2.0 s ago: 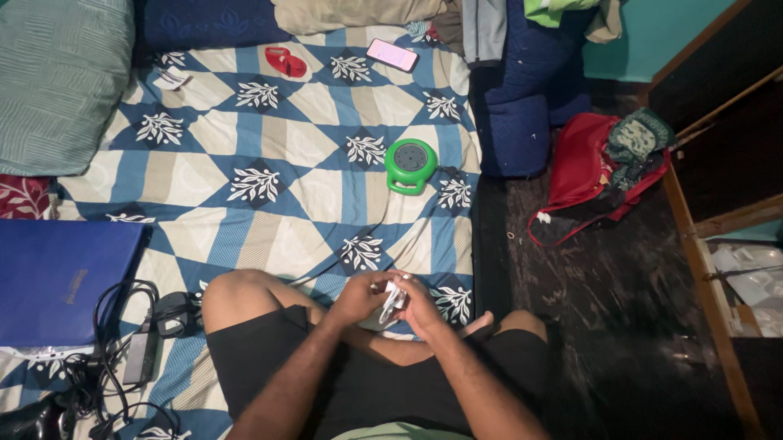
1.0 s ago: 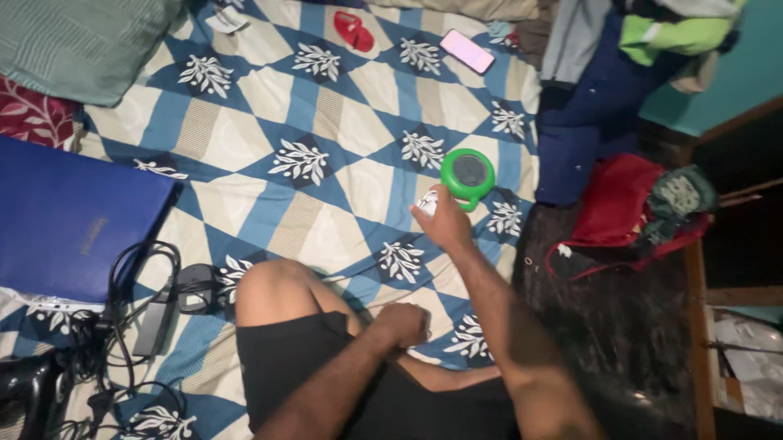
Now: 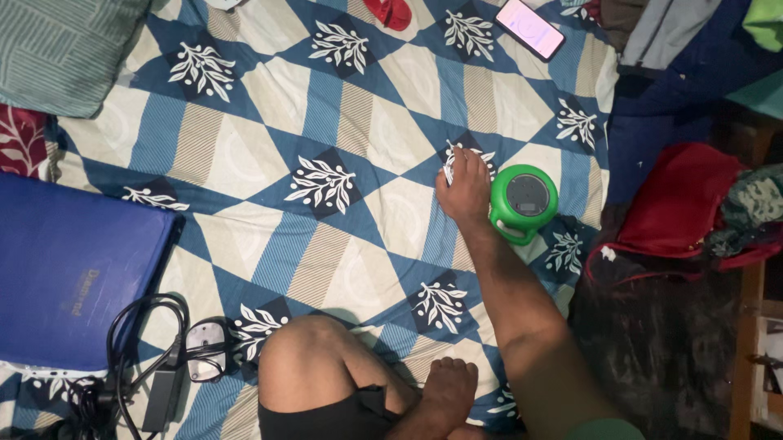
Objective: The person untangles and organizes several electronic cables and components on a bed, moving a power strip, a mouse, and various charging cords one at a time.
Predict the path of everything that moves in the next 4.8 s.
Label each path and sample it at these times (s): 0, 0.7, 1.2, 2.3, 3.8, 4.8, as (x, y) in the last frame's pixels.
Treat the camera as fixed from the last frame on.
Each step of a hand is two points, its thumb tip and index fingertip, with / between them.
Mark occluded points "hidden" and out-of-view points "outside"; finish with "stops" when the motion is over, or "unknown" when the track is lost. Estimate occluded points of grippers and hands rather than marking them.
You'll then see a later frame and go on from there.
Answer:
white charger with cable: (450, 169) (465, 165) (465, 165) (484, 183) (502, 192) (467, 176)
left hand: (465, 395)/(465, 376) (463, 388)/(464, 371) (454, 390)/(450, 372) (485, 217)/(503, 181) (398, 328)/(385, 292) (356, 369)/(332, 353)
right hand: (442, 173)/(457, 147) (452, 296)/(477, 264) (472, 347)/(478, 330) (476, 348)/(480, 347) (475, 337)/(482, 339) (528, 269)/(522, 249)

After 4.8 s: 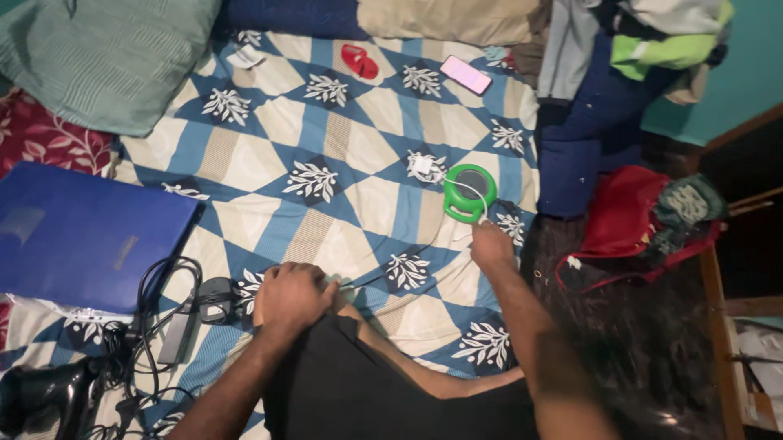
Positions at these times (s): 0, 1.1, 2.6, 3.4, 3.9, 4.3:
black wired computer mouse: (217, 301) (217, 301) (217, 301) (206, 294) (195, 247) (402, 281)
thin black mouse cable: (217, 301) (217, 301) (217, 301) (208, 295) (194, 249) (411, 278)
left hand: (336, 281)/(319, 276) (345, 276)/(329, 278) (339, 265)/(323, 266) (223, 298)/(179, 285) (223, 260)/(170, 238) (408, 304)/(399, 242)
right hand: (480, 242)/(475, 227) (415, 151)/(416, 151) (411, 274)/(407, 269) (425, 294)/(422, 288) (427, 303)/(424, 296) (458, 297)/(421, 293)

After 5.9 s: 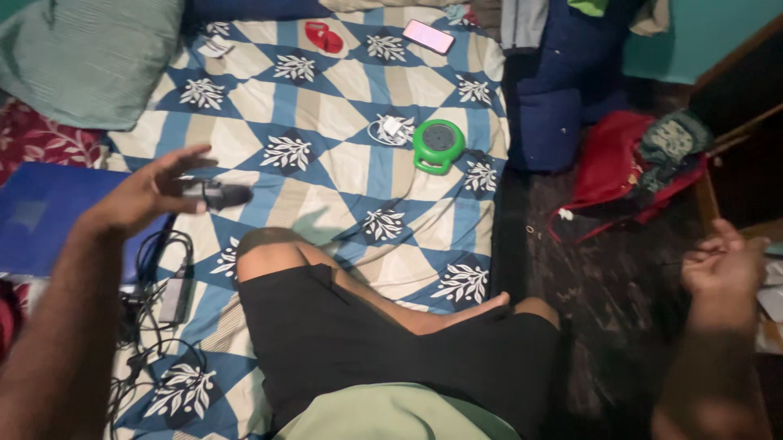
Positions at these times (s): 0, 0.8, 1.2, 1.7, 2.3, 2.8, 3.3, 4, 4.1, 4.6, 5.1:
black wired computer mouse: (210, 194) (113, 202) (131, 266) (173, 259) stops
thin black mouse cable: (214, 196) (419, 250) (444, 232) (417, 230) (413, 248) (435, 241) (428, 231) (428, 229) (428, 226) (433, 235) (431, 246)
left hand: (205, 206)/(213, 148) (128, 219)/(137, 178) (141, 255)/(149, 234) (427, 252)/(419, 197) (415, 260)/(421, 249) (401, 242)/(404, 245) (369, 226)/(374, 229) (419, 245)/(420, 247) (422, 244)/(424, 248) (426, 262)/(423, 269) (420, 270)/(416, 277)

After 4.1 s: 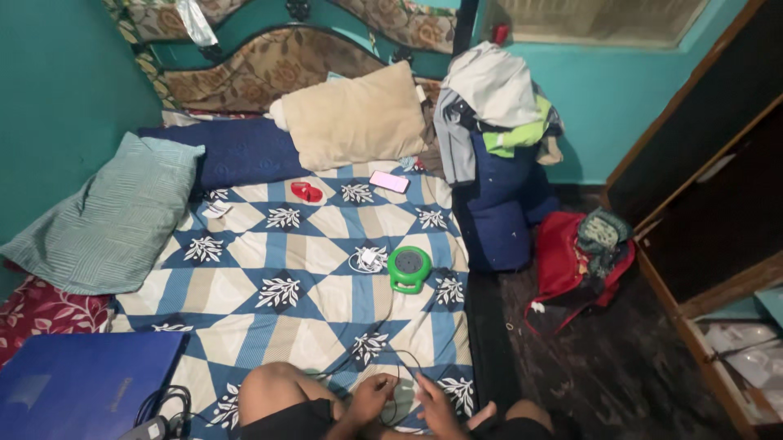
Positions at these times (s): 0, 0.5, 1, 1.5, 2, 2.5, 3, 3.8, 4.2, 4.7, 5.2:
thin black mouse cable: (401, 357) (407, 366) (408, 378) (398, 387) (389, 386) (401, 380) (407, 388) (414, 391) (416, 399) (405, 396) (392, 394)
left hand: (398, 378)/(401, 381) (404, 397)/(403, 405) (400, 407)/(396, 416) (388, 396)/(393, 400) (370, 374)/(375, 395) (388, 393)/(395, 399) (399, 406)/(405, 413) (400, 408)/(398, 424) (399, 408)/(397, 424) (385, 391)/(392, 403) (383, 389)/(391, 400)
right hand: (414, 385)/(412, 367) (422, 369)/(416, 370) (449, 352)/(445, 355) (436, 360)/(421, 359) (381, 394)/(380, 395) (421, 360)/(411, 368) (421, 360)/(420, 370) (438, 351)/(424, 349) (485, 353)/(474, 346) (435, 354)/(421, 354) (401, 372)/(388, 380)

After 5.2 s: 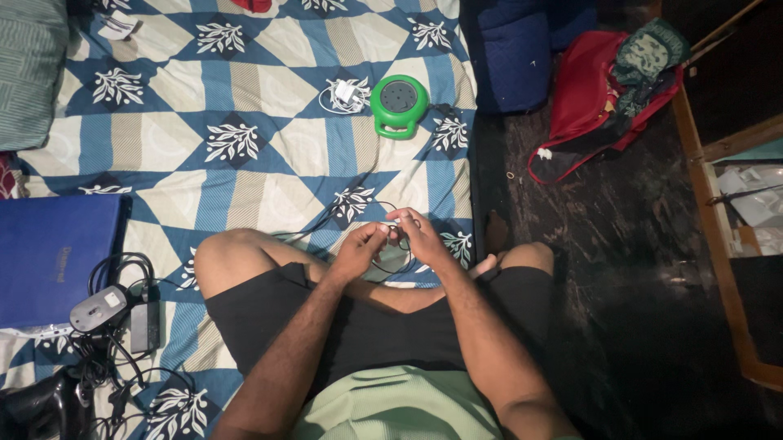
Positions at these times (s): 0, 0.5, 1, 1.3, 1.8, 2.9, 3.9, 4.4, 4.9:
thin black mouse cable: (394, 233) (390, 233) (397, 231) (398, 232) (397, 234) (416, 249) (400, 236) (400, 233) (400, 239)
left hand: (384, 230)/(393, 239) (383, 228)/(384, 243) (392, 238)/(403, 253) (395, 248)/(394, 265) (399, 247)/(398, 265) (407, 258)/(403, 274) (398, 245)/(401, 239) (389, 236)/(391, 227) (390, 236)/(391, 222)
right hand: (403, 212)/(388, 219) (400, 212)/(394, 233) (395, 219)/(394, 222) (382, 235)/(380, 229) (391, 224)/(392, 228) (477, 191)/(451, 212) (401, 216)/(394, 224) (383, 245)/(386, 239) (410, 217)/(401, 227)

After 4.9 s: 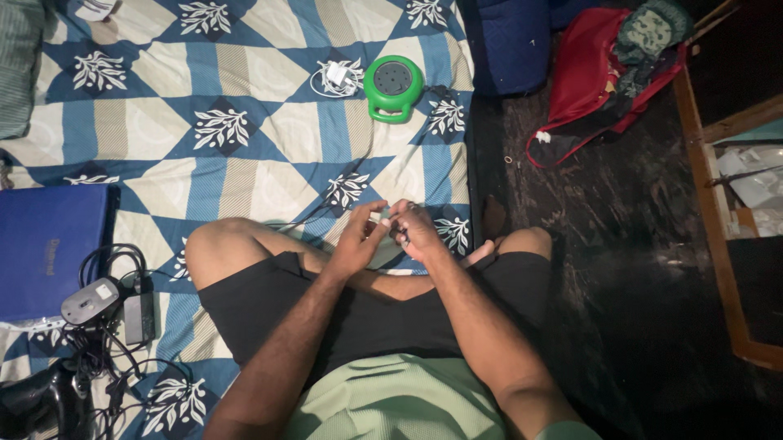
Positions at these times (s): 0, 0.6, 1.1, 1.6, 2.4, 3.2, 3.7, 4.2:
thin black mouse cable: (396, 226) (413, 215) (412, 219) (410, 216) (403, 221) (401, 228) (442, 215) (426, 206)
left hand: (386, 223)/(387, 209) (391, 229)/(395, 232) (393, 231)/(395, 233) (400, 237)/(398, 236) (401, 250)/(398, 235) (403, 249)/(400, 231) (403, 240)/(402, 226) (391, 225)/(393, 226)
right hand: (406, 203)/(397, 213) (434, 185)/(432, 200) (420, 191)/(417, 193) (424, 185)/(411, 195) (416, 187)/(403, 201) (405, 192)/(400, 195) (477, 174)/(467, 172) (475, 171)/(461, 172)

